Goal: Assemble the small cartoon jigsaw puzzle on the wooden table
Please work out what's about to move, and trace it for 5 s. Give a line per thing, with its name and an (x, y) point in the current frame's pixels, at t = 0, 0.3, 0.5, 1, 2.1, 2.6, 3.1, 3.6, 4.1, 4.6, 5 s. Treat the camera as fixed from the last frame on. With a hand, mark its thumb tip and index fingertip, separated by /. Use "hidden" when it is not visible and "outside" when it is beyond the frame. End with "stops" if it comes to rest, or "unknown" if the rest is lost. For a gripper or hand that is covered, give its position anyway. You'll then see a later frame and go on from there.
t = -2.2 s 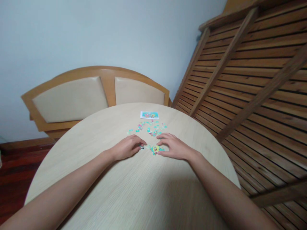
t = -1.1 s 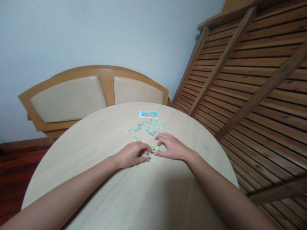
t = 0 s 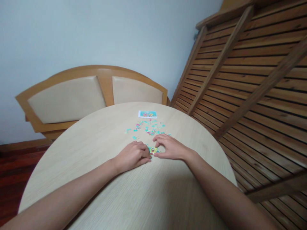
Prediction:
pink and turquoise puzzle piece: hidden hidden hidden (149, 132) (145, 146) (145, 150) stops
left hand: (152, 161)/(150, 160) (151, 162)/(151, 161) (150, 162)/(153, 161) (146, 149)/(148, 146) (143, 148)/(146, 148) (144, 151)/(147, 150) (147, 151)/(147, 149) (148, 151)/(148, 151) (147, 152)/(148, 152) (136, 141)/(137, 142) (131, 140)/(135, 139)
right hand: (155, 155)/(157, 150) (155, 155)/(156, 150) (156, 153)/(156, 150) (153, 144)/(151, 133) (152, 155)/(148, 145) (152, 156)/(151, 150) (152, 156)/(151, 151) (152, 157)/(151, 151) (152, 154)/(150, 148) (166, 139)/(163, 131) (167, 138)/(165, 130)

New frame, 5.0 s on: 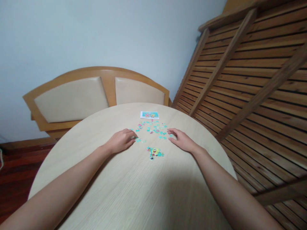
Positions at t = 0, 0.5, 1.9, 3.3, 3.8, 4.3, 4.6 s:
puzzle piece with black shoe: hidden hidden (140, 135) (140, 139) (144, 145) (150, 146) (158, 147)
left hand: (134, 140)/(137, 138) (138, 140)/(141, 140) (138, 138)/(141, 136) (140, 142)/(143, 137) (144, 147)/(147, 144) (154, 148)/(152, 141) (151, 155)/(155, 151)
right hand: (169, 138)/(167, 131) (169, 138)/(167, 133) (169, 138)/(167, 135) (155, 158)/(151, 149) (155, 155)/(152, 147) (151, 149)/(151, 150) (158, 147)/(159, 149)

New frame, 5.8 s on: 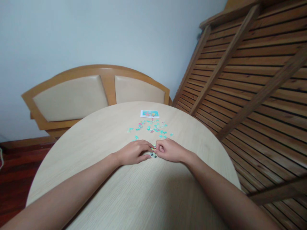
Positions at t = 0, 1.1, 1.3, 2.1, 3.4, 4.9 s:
left hand: (151, 157)/(153, 155) (150, 159)/(156, 156) (150, 161)/(157, 156) (151, 161)/(157, 155) (151, 159)/(159, 152) (151, 157)/(160, 148)
right hand: (157, 151)/(158, 153) (156, 157)/(157, 153) (163, 142)/(161, 141) (161, 138)/(158, 135) (161, 140)/(158, 138) (168, 129)/(164, 128)

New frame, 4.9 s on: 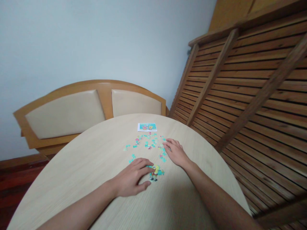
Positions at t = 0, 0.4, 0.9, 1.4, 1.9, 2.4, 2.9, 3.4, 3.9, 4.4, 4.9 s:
turquoise and white puzzle piece: hidden hidden hidden hidden hidden (151, 136) (149, 154) (148, 157) (147, 162) stops
left hand: (149, 184)/(158, 173) (149, 181)/(156, 171) (144, 167)/(147, 163) (142, 166)/(145, 162) (140, 163)/(143, 161) (143, 167)/(147, 164) (144, 168)/(151, 159) (144, 164)/(146, 157) (144, 167)/(146, 163) (143, 167)/(145, 164) (145, 170)/(146, 163)
right hand: (165, 146)/(162, 144) (168, 148)/(167, 146) (169, 150)/(168, 149) (170, 149)/(167, 150) (168, 146)/(165, 146) (153, 142)/(148, 134) (152, 157)/(147, 148) (157, 160)/(151, 155) (149, 162)/(147, 160) (148, 161)/(148, 160) (148, 162)/(147, 163)

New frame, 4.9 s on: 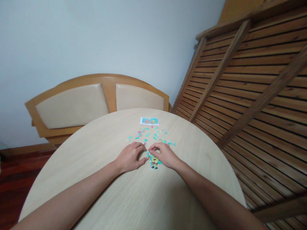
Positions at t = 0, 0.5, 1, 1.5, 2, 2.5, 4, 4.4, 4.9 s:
turquoise patterned puzzle piece: hidden hidden hidden hidden (157, 143) (156, 148) (153, 152) (151, 151) (150, 151)
left hand: (147, 158)/(147, 152) (147, 159)/(147, 152) (147, 157)/(150, 155) (139, 149)/(142, 151) (142, 151)/(145, 149) (145, 155)/(148, 154) stops
right hand: (150, 151)/(148, 152) (148, 152)/(147, 153) (163, 145)/(161, 141) (163, 144)/(160, 143) (159, 148)/(155, 142) (158, 148)/(154, 146) (154, 150)/(154, 150) (152, 149)/(150, 149) (152, 149)/(150, 150)

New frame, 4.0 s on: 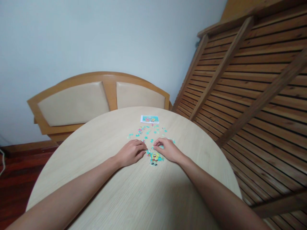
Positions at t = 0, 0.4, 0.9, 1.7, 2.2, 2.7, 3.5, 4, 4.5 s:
pale turquoise puzzle piece: (174, 141) (174, 141) (174, 141) (174, 141) (174, 141) (174, 141) (152, 149) stops
right hand: (154, 147)/(154, 147) (152, 146)/(150, 146) (153, 146)/(150, 146) (156, 145)/(154, 144) (176, 140)/(175, 139) (175, 143)/(174, 141) (152, 147)/(152, 147) stops

